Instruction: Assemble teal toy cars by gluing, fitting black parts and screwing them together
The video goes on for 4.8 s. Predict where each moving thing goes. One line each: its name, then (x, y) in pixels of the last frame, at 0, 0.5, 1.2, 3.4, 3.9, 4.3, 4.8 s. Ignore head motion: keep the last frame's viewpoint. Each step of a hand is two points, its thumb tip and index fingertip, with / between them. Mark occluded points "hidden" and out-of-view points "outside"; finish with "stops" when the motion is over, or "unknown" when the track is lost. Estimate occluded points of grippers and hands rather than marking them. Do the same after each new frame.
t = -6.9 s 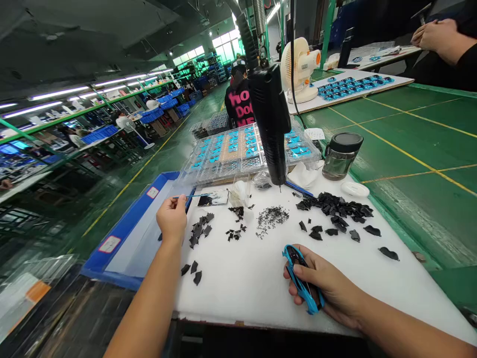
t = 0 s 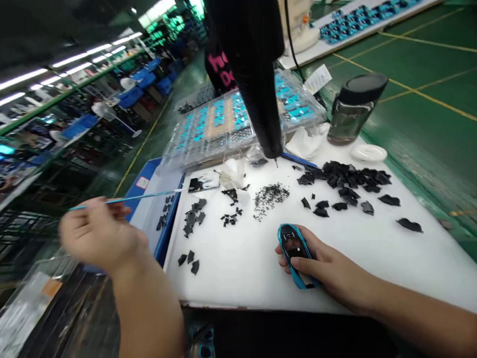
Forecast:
thin blue glue brush: (130, 198) (185, 190) (189, 192) stops
left hand: (107, 198)/(110, 204) (163, 186)/(167, 187) (191, 220)/(191, 218) (205, 132)/(203, 131) (206, 133)/(204, 134) (198, 125)/(197, 126) (237, 233)/(241, 233)

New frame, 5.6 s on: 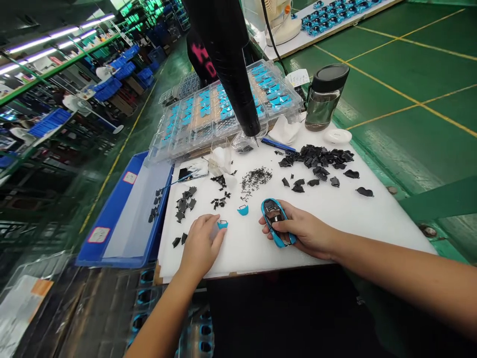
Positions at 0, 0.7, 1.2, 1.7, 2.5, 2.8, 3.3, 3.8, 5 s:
small teal car panel: (222, 225) (265, 185) (268, 204) (271, 205) (271, 206) (270, 206) (270, 207) (267, 207) (267, 210)
left hand: (222, 229)/(221, 218) (268, 191)/(264, 181) (266, 201)/(265, 202) (268, 203)/(270, 204) (268, 203)/(269, 205) (270, 204)/(269, 207) (271, 204)/(269, 208) (270, 207)/(267, 210) (268, 204)/(266, 209)

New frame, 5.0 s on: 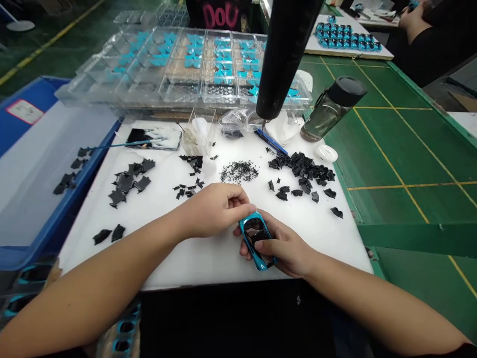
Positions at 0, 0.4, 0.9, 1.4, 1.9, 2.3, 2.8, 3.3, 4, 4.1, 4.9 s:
small teal car panel: (250, 216) (249, 214) (249, 214) (250, 214) (248, 214) (248, 214) (251, 215) (242, 229) (233, 225) (233, 225) (238, 223)
tiny black plastic clip: hidden hidden (177, 191) (178, 201) (213, 226) hidden hidden hidden hidden hidden hidden
left hand: (255, 210)/(248, 214) (208, 166)/(205, 173) (179, 196)/(174, 195) (173, 206)/(173, 209) (202, 235)/(218, 231) (236, 233)/(252, 230) (233, 229)/(251, 226) (237, 244)/(251, 212) (232, 243)/(239, 208) (231, 243)/(239, 208) (244, 240)/(244, 206)
right hand: (253, 246)/(243, 221) (253, 240)/(241, 222) (252, 241)/(241, 226) (252, 242)/(241, 228) (250, 244)/(242, 227) (249, 247)/(243, 226) (250, 251)/(244, 229) (249, 256)/(238, 226) (244, 259)/(239, 229) (242, 260)/(238, 229) (242, 257)/(242, 232)

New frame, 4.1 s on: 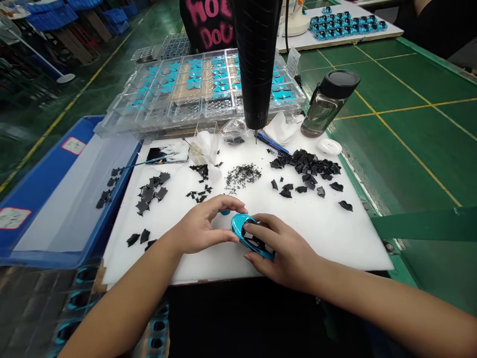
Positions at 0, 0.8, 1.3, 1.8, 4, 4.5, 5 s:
teal toy car body: (253, 237) (256, 235) (264, 237) (269, 224) (268, 229) stops
small teal car panel: (238, 223) (242, 221) (247, 216) (254, 203) hidden hidden hidden
black electric screwdriver: (256, 52) (256, 52) (256, 52) hidden hidden hidden (165, 140)
left hand: (238, 239)/(242, 208) (248, 236)/(247, 205) unknown
right hand: (249, 255)/(242, 227) (249, 252)/(247, 229) (264, 218)/(256, 225) (271, 205)/(255, 214) (272, 213)/(258, 213) (273, 209)/(258, 211) (271, 212)/(261, 215)

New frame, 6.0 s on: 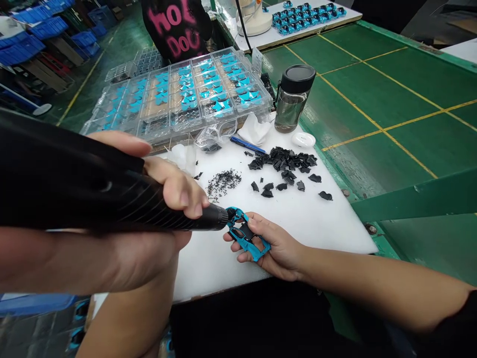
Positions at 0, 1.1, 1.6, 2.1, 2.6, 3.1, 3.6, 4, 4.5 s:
teal toy car body: (247, 235) (248, 233) (250, 228) (250, 228) (250, 228) (250, 229) (234, 243) (233, 233) (234, 233)
black electric screwdriver: (86, 184) hidden hidden hidden hidden hidden hidden (109, 160) (59, 172)
right hand: (246, 220)/(242, 224) (247, 215)/(238, 218) (248, 210)/(238, 215) (248, 211)/(238, 216) (248, 209)/(237, 216) (248, 209)/(235, 217) (230, 253)/(227, 237) (236, 245)/(227, 235) (236, 248)/(228, 234)

